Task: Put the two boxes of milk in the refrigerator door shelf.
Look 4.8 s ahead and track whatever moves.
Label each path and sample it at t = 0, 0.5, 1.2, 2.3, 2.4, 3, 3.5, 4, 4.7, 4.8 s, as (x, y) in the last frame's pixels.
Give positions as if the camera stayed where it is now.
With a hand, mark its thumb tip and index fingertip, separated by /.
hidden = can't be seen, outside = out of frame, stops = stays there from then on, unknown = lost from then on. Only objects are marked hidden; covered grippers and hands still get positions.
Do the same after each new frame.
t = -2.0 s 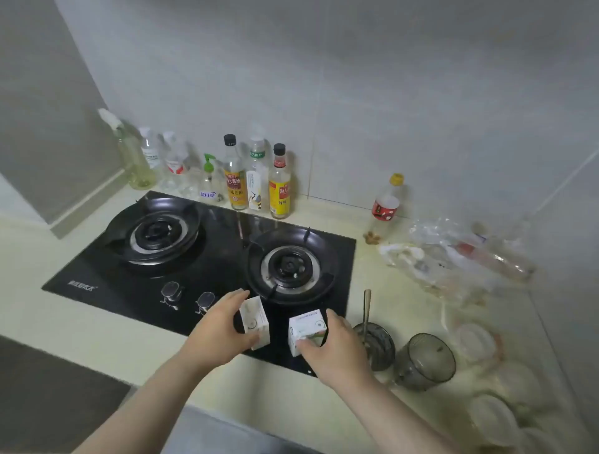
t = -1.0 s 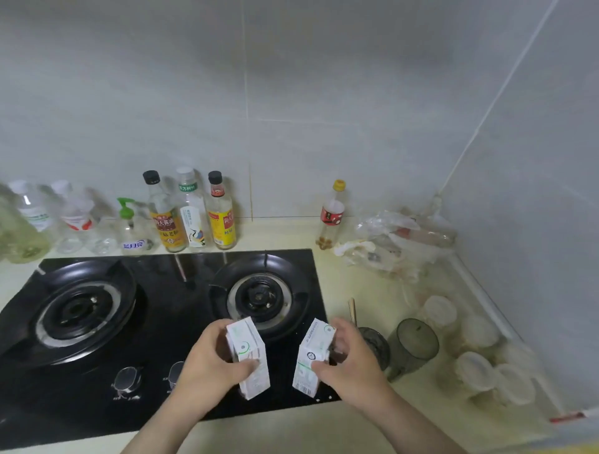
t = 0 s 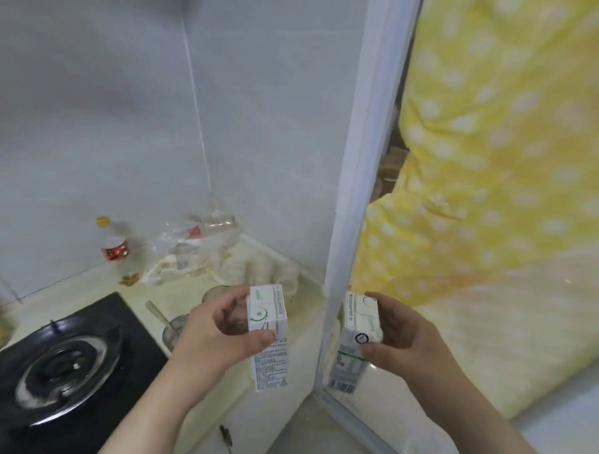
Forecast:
white and green milk carton: (268, 337) outside hidden hidden hidden hidden hidden hidden hidden hidden
white and green milk carton: (355, 342) outside hidden hidden hidden hidden hidden hidden hidden hidden
left hand: (271, 346)/(273, 302) outside unknown
right hand: (357, 359)/(358, 307) outside unknown

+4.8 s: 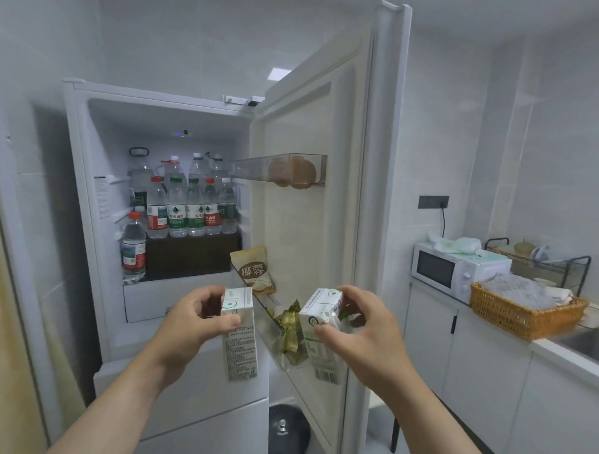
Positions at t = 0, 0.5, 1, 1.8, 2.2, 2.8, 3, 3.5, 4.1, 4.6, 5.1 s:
white and green milk carton: (240, 333) (228, 250) (251, 252) (258, 262) (261, 269) (264, 279) (264, 279) (258, 274) (258, 274) (258, 274) hidden
white and green milk carton: (323, 333) (266, 266) (270, 255) (265, 269) (268, 276) (270, 281) (270, 280) (272, 283) (272, 283) (272, 283) hidden
white refrigerator door: (318, 234) (327, 223) (327, 223) (327, 223) (327, 223) (327, 223) (327, 223) (327, 223) (327, 223) (314, 226) (270, 234)
left hand: (238, 326)/(242, 295) (221, 239)/(237, 225) (248, 248)/(260, 233) (256, 255)/(268, 248) (255, 264)/(269, 256) (258, 273)/(275, 265) (258, 273)/(275, 265) (251, 270)/(268, 261) (280, 346)/(298, 322) (298, 339)/(283, 295) (246, 333)/(245, 298)
right hand: (316, 329)/(326, 298) (265, 251)/(293, 234) (270, 250)/(293, 233) (264, 271)/(276, 261) (269, 278)/(279, 267) (272, 283)/(283, 270) (267, 280)/(283, 272) (287, 277)/(291, 269) (333, 318)/(327, 307) (369, 318)/(363, 279) (288, 343)/(277, 306)

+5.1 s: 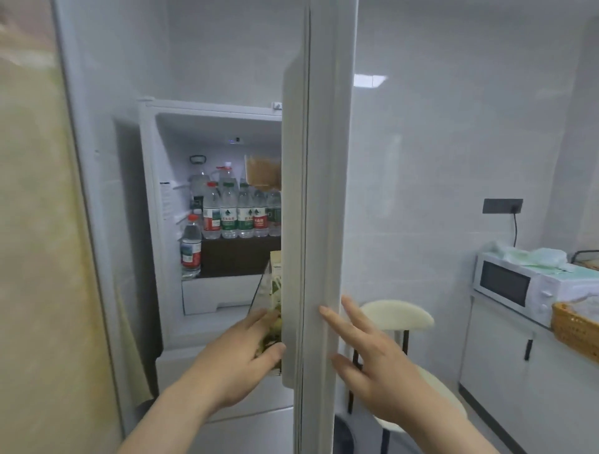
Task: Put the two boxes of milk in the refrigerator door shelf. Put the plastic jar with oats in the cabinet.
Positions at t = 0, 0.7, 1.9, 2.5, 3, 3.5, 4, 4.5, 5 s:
white refrigerator door: (314, 239) (246, 231) (225, 212) (231, 215) (230, 214) (217, 206) (217, 206) (217, 206) hidden
left hand: (286, 339)/(286, 303) (197, 286)/(185, 239) (156, 239)/(140, 207) (170, 224)/(160, 195) (167, 226)/(160, 195) (217, 273)/(224, 259) (303, 304)/(311, 292) (386, 325)/(394, 313) (459, 341)/(472, 332)
right hand: (328, 354)/(317, 315) (234, 282)/(224, 237) (198, 223)/(201, 200) (220, 225)/(222, 205) (219, 226)/(219, 200) (268, 274)/(269, 262) (369, 314)/(368, 298) (460, 351)/(459, 333) (562, 398)/(571, 379)

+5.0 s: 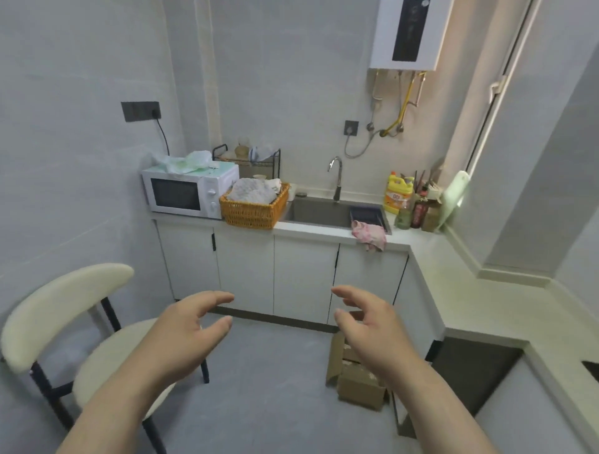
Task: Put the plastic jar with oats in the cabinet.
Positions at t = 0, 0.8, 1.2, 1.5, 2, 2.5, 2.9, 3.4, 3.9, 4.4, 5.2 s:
left hand: (230, 316)/(238, 293) (388, 384)/(409, 369) outside unknown
right hand: (337, 306)/(329, 282) outside unknown

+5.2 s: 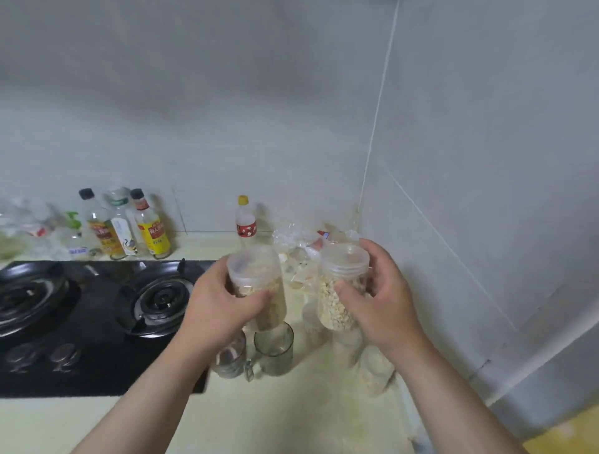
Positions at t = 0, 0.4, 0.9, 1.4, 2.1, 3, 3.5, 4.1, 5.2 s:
clear plastic jar of oats: (256, 286) (150, 144) outside outside hidden hidden hidden hidden hidden
clear plastic jar of oats: (343, 286) (291, 140) outside hidden outside hidden hidden hidden hidden
left hand: (275, 293)/(260, 263) (115, 85)/(143, 86) unknown
right hand: (335, 287)/(350, 242) (274, 119)/(276, 58) unknown

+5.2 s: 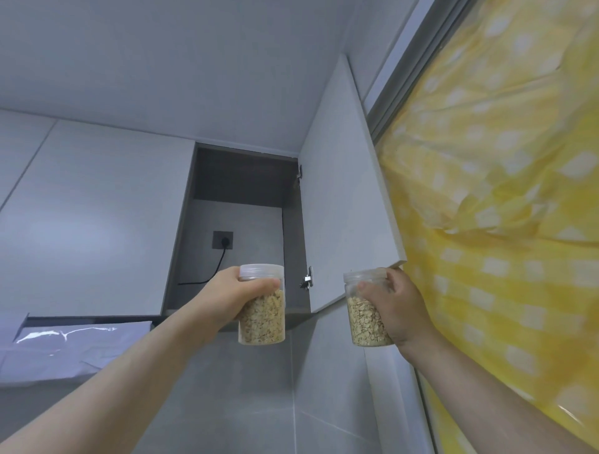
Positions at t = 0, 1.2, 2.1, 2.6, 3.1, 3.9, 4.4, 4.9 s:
clear plastic jar of oats: (261, 304) (222, 326) (187, 285) (194, 289) (191, 290) (186, 291) (185, 292) (181, 316)
clear plastic jar of oats: (370, 307) (300, 337) (221, 294) (222, 293) (217, 294) (208, 295) (206, 296) (198, 316)
light gray cabinet door: (344, 192) (348, 207) stops
left hand: (279, 284)/(277, 281) (238, 307)/(220, 300) (197, 270)/(188, 269) (205, 274)/(196, 265) (198, 289)/(196, 268) (192, 293)/(193, 267) (191, 293)/(192, 264) (194, 365)/(203, 347)
right hand: (359, 284)/(360, 280) (293, 318)/(293, 312) (225, 275)/(234, 266) (224, 277)/(228, 272) (221, 296)/(222, 267) (212, 300)/(217, 267) (209, 302)/(217, 268) (217, 384)/(217, 361)

